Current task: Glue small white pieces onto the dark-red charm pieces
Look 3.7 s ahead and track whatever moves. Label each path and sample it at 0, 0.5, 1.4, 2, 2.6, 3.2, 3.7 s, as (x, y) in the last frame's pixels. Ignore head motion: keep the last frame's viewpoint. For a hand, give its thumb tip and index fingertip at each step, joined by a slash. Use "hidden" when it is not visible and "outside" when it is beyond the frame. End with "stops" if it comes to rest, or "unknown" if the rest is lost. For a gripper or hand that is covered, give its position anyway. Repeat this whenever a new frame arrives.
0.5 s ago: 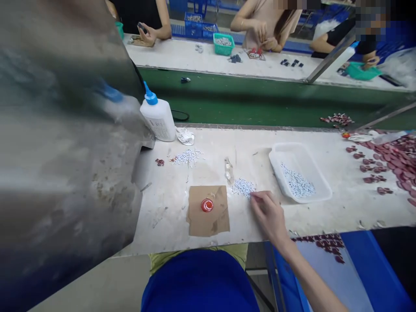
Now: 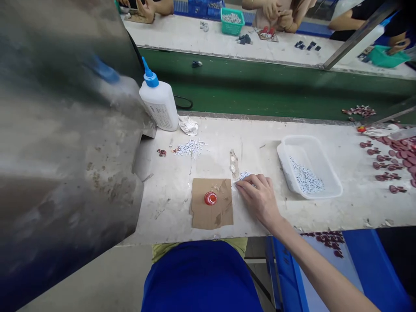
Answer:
dark-red charm: hidden hidden (177, 233) (176, 227) (185, 223) (186, 226) (195, 224)
small white piece: hidden hidden (217, 199) (212, 200) (204, 219) hidden hidden
right hand: (241, 186)/(237, 187) (238, 194)/(236, 196) (221, 201)/(218, 202) (219, 203)/(213, 204) (210, 221)/(205, 222) (212, 227)/(201, 225) (219, 223)/(209, 224)

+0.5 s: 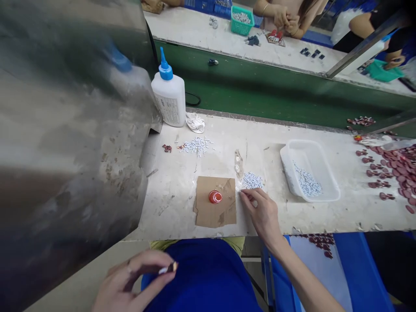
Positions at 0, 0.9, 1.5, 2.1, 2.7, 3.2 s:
dark-red charm: hidden (192, 228) (190, 223) (202, 219) (204, 222) (219, 220)
small white piece: hidden (224, 197) (220, 198) (214, 216) hidden hidden
right hand: (243, 194)/(240, 195) (228, 199)/(224, 200) (226, 201)/(221, 202) (220, 219)/(215, 219) (222, 224)/(212, 221) (231, 221)/(223, 221)

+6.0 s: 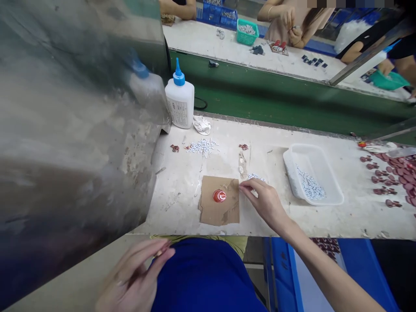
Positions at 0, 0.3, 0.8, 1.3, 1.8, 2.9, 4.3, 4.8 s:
dark-red charm: (161, 251) (198, 217) (201, 207) (212, 212) (214, 213) (223, 225) (248, 154) (248, 154)
small white piece: hidden (225, 196) (223, 197) (223, 210) hidden (233, 223) hidden hidden
left hand: (166, 251)/(162, 246) (198, 221)/(204, 212) (204, 211)/(206, 206) (217, 216)/(220, 210) (217, 217)/(220, 212) (225, 232)/(226, 214) unknown
right hand: (241, 187)/(239, 189) (232, 196)/(226, 196) (230, 197)/(224, 198) (226, 213)/(224, 213) (226, 217)/(218, 215) (235, 236)/(232, 217) (251, 187)/(248, 187) (247, 188)/(245, 187)

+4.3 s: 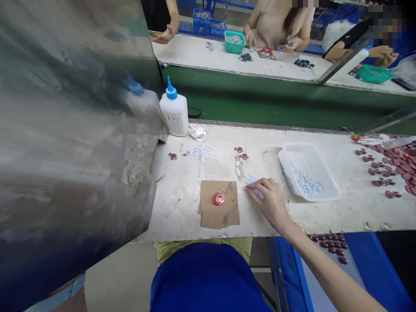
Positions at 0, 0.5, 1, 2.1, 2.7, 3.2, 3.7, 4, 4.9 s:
dark-red charm: hidden hidden (171, 249) (208, 216) (210, 216) (214, 218) (212, 234) (208, 239) (206, 241)
small white piece: hidden hidden hidden (219, 210) (221, 212) (222, 215) (222, 231) (218, 235) (213, 234)
right hand: (248, 188)/(246, 188) (245, 189)/(243, 188) (241, 187)/(240, 190) (223, 212)/(221, 214) (222, 219)/(212, 217) (224, 226)/(219, 207) (218, 241)/(214, 232) (213, 246)/(210, 239) (217, 238)/(214, 239)

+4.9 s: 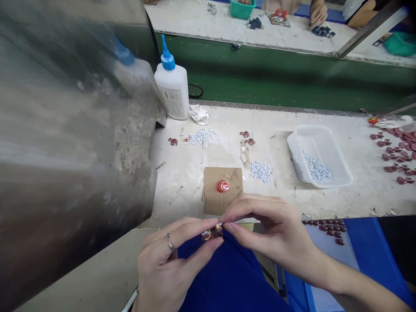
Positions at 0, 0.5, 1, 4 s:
dark-red charm: (214, 231) (216, 234) (216, 231) (237, 128)
right hand: (226, 229)/(223, 230) (235, 241)/(222, 233) (236, 240)/(223, 234) (243, 205)/(238, 206)

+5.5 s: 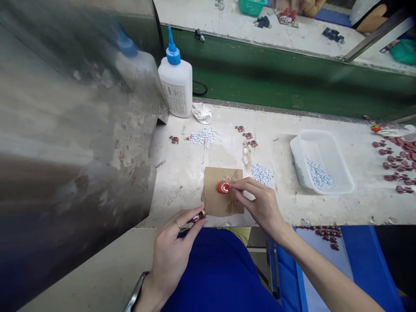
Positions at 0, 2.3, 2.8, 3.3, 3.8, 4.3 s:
dark-red charm: (198, 217) (256, 135) stops
dark-red charm: hidden hidden hidden (172, 225) (193, 208) (215, 212)
small white piece: hidden hidden hidden (237, 188) (228, 188) (224, 210)
right hand: (235, 189)/(229, 191) (262, 176)/(258, 175) (259, 187)/(254, 185) (241, 188)/(239, 190) (236, 191)/(229, 191) (228, 213)/(226, 214)

